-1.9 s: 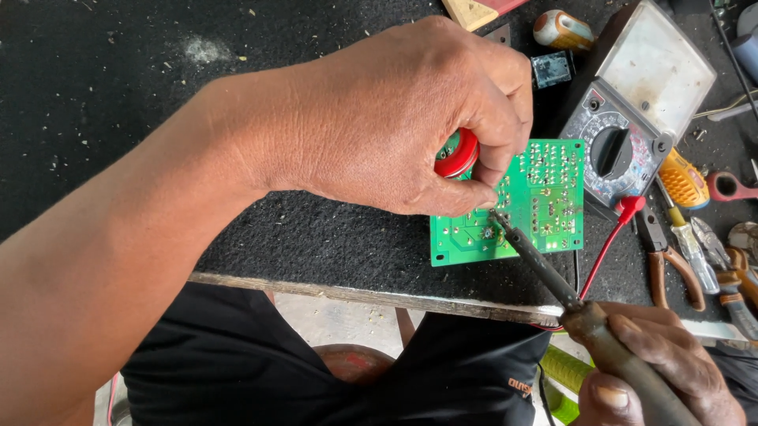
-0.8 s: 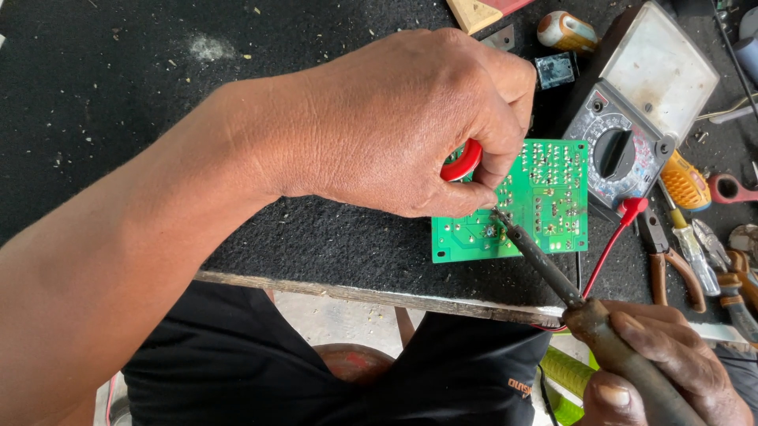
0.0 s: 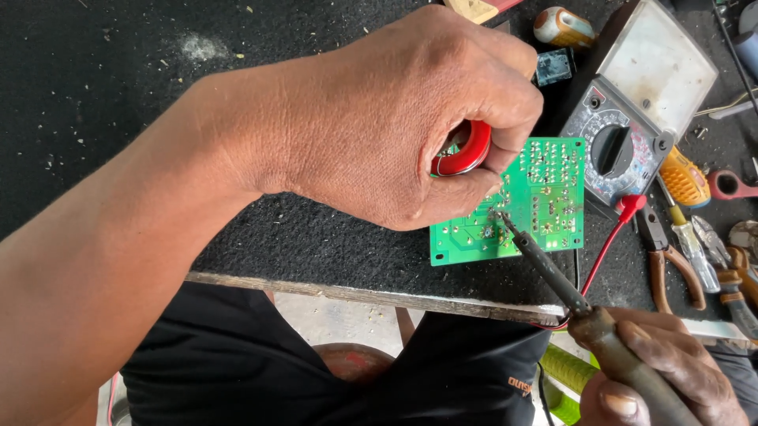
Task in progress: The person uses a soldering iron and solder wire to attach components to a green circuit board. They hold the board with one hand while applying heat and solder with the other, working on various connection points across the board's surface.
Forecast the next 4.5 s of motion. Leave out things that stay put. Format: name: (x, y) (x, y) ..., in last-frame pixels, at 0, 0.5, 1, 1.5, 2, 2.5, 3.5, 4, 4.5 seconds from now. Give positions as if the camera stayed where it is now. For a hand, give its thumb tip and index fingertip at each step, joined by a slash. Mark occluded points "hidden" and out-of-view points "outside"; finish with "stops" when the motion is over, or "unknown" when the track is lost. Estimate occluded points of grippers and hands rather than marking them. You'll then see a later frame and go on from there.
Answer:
soldering iron with wooden handle: (593, 328) (589, 326) (590, 327) (674, 286) (668, 230) (654, 224) (642, 217) stops
red spool of solder wire: (463, 147) (461, 147) (462, 147) (457, 159) (463, 150) (465, 158) (469, 171) stops
left hand: (491, 170)/(457, 172) (490, 177)/(457, 179) (490, 172)/(454, 176) (471, 176)/(453, 198) (488, 173)/(488, 187) (493, 183)/(502, 192) (487, 187)/(500, 204) stops
right hand: (613, 378)/(626, 321) (605, 386)/(623, 319) (605, 382)/(624, 322) (707, 346)/(719, 280) (727, 297)/(654, 235) (720, 270)/(714, 202) (691, 254)/(694, 198) stops

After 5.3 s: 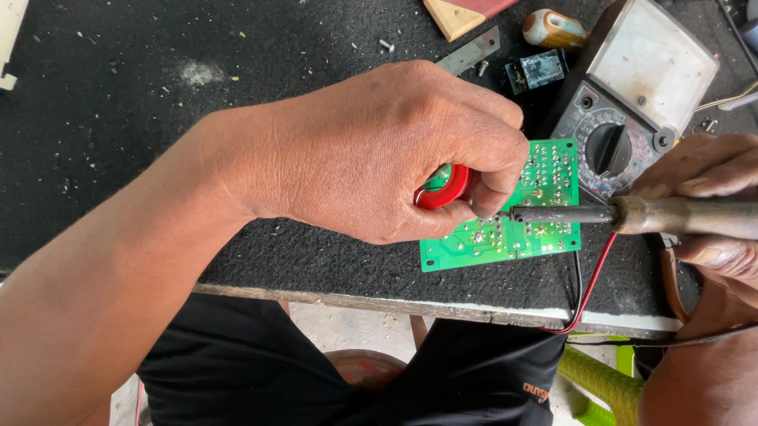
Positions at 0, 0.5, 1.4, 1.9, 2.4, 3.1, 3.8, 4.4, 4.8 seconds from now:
soldering iron with wooden handle: (632, 215) (633, 216) (648, 268) (632, 264) (627, 268) (621, 283) stops
left hand: (450, 191)/(457, 216) (450, 192)/(456, 213) (480, 195)/(474, 214) (461, 197)/(460, 226) (463, 196)/(455, 227) (455, 190)/(454, 218) stops
right hand: (693, 251)/(688, 191) (691, 252)/(691, 192) (703, 321)/(717, 255) (682, 316)/(703, 255) (674, 318)/(700, 263) (652, 327)/(694, 286) stops

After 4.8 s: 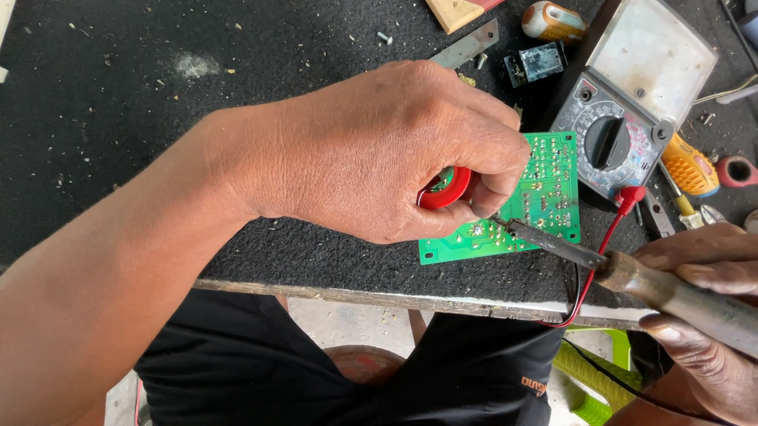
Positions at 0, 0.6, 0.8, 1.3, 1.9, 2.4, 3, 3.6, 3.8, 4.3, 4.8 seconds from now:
soldering iron with wooden handle: (621, 272) (620, 274) (621, 275) (616, 285) (604, 305) (600, 305) (723, 293) (595, 214) (610, 217) (698, 230) outside
red spool of solder wire: (443, 186) (446, 187) (446, 187) (446, 185) (447, 185) (447, 185) (462, 177) (478, 231) (481, 231) (486, 185) (485, 156)
left hand: (451, 187)/(454, 214) (455, 188)/(454, 216) (457, 190)/(455, 215) (454, 189)/(456, 212) (454, 191)/(455, 214) (454, 187)/(453, 211) (493, 177)/(489, 204) (553, 239)/(519, 256) (538, 272)/(534, 253) (521, 204)/(541, 207) (552, 157)/(540, 168)
right hand: (654, 321)/(689, 275) (656, 325)/(690, 278) (653, 325)/(690, 278) (642, 339)/(690, 299) (619, 340)/(669, 325) (619, 349)/(669, 329) (701, 365)/(699, 285) (527, 268)/(613, 268) (540, 269)/(641, 275) (628, 297)/(727, 291) (753, 326)/outside

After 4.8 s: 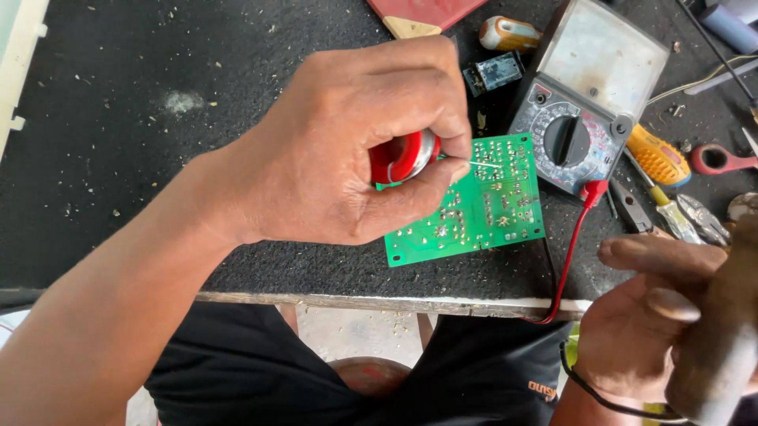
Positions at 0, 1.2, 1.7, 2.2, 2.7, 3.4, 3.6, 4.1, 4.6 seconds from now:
soldering iron with wooden handle: (746, 243) (594, 397) (621, 390) (649, 399) (663, 231) (691, 188) (662, 181) (607, 195) (629, 210)
red spool of solder wire: (403, 156) outside outside outside (314, 298) (385, 231) (374, 224) (339, 224) (351, 159)
green circuit board: (461, 199) (461, 199) (461, 199) (461, 199) (461, 199) (499, 172) (493, 173) (476, 181) (473, 217)
left hand: (462, 152)/(446, 162) outside/(523, 425) outside (454, 418)/(498, 395) (384, 268)/(374, 283) (453, 224)/(436, 235) (441, 217)/(426, 230) (408, 217)/(396, 230) (438, 165)/(423, 167)
right hand: (689, 298)/(755, 225) (531, 416)/(507, 416) (491, 413)/(483, 368) (645, 385)/(543, 384) (535, 271)/(623, 281) (569, 226)/(667, 229) (556, 229)/(638, 219) (533, 245)/(588, 235) (666, 290)/(684, 209)

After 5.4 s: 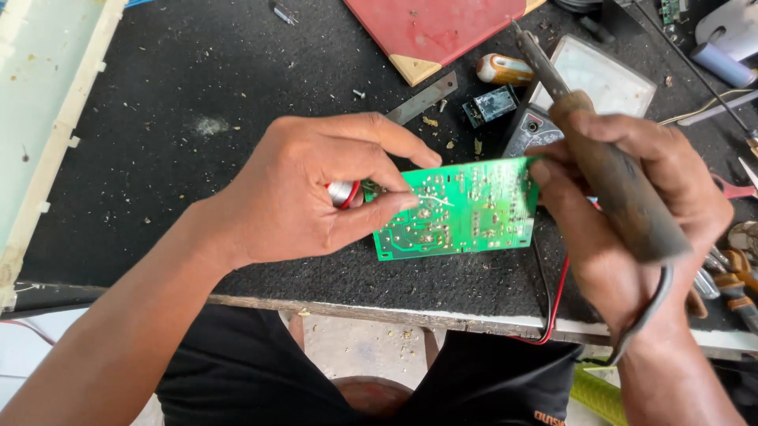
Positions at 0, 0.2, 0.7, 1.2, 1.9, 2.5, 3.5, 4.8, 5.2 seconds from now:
soldering iron with wooden handle: (573, 114) (542, 63) (541, 33) (539, 23) (575, 183) (554, 187) (548, 198) stops
red spool of solder wire: (342, 193) (338, 137) (358, 75) (340, 96) (351, 103) (352, 106) (355, 112) (359, 115) (360, 118)
green circuit board: (456, 209) (448, 172) (437, 127) (436, 118) (433, 112) stops
left hand: (409, 198)/(401, 204) (408, 150)/(397, 162) (410, 120)/(403, 117) (397, 120)/(399, 120) (410, 119)/(399, 125) (394, 132)/(374, 129) (388, 136)/(370, 130) (397, 141)/(381, 135) (397, 142)/(379, 136)
right hand: (535, 165)/(578, 132) (517, 110)/(548, 67) (511, 74)/(532, 32) (516, 69)/(538, 33) (599, 228)/(611, 171) (573, 225)/(590, 183) (574, 236)/(584, 192) stops

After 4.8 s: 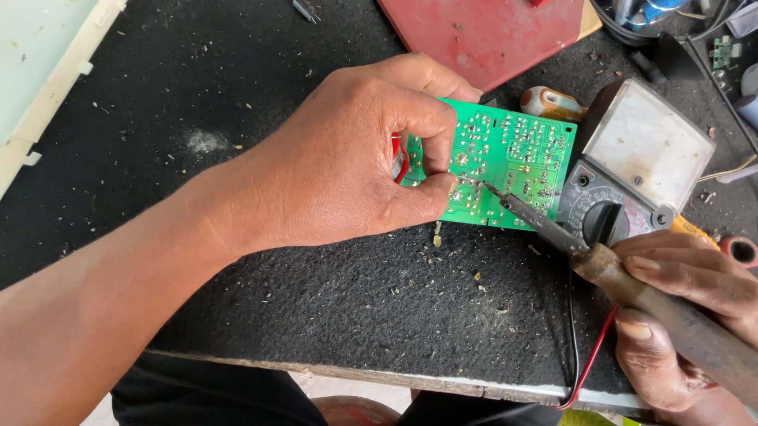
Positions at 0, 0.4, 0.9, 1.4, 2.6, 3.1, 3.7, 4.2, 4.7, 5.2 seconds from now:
soldering iron with wooden handle: (598, 265) (595, 265) (592, 264) (594, 264) (594, 266) (597, 268) (594, 267) (594, 268) (617, 272) (606, 271)

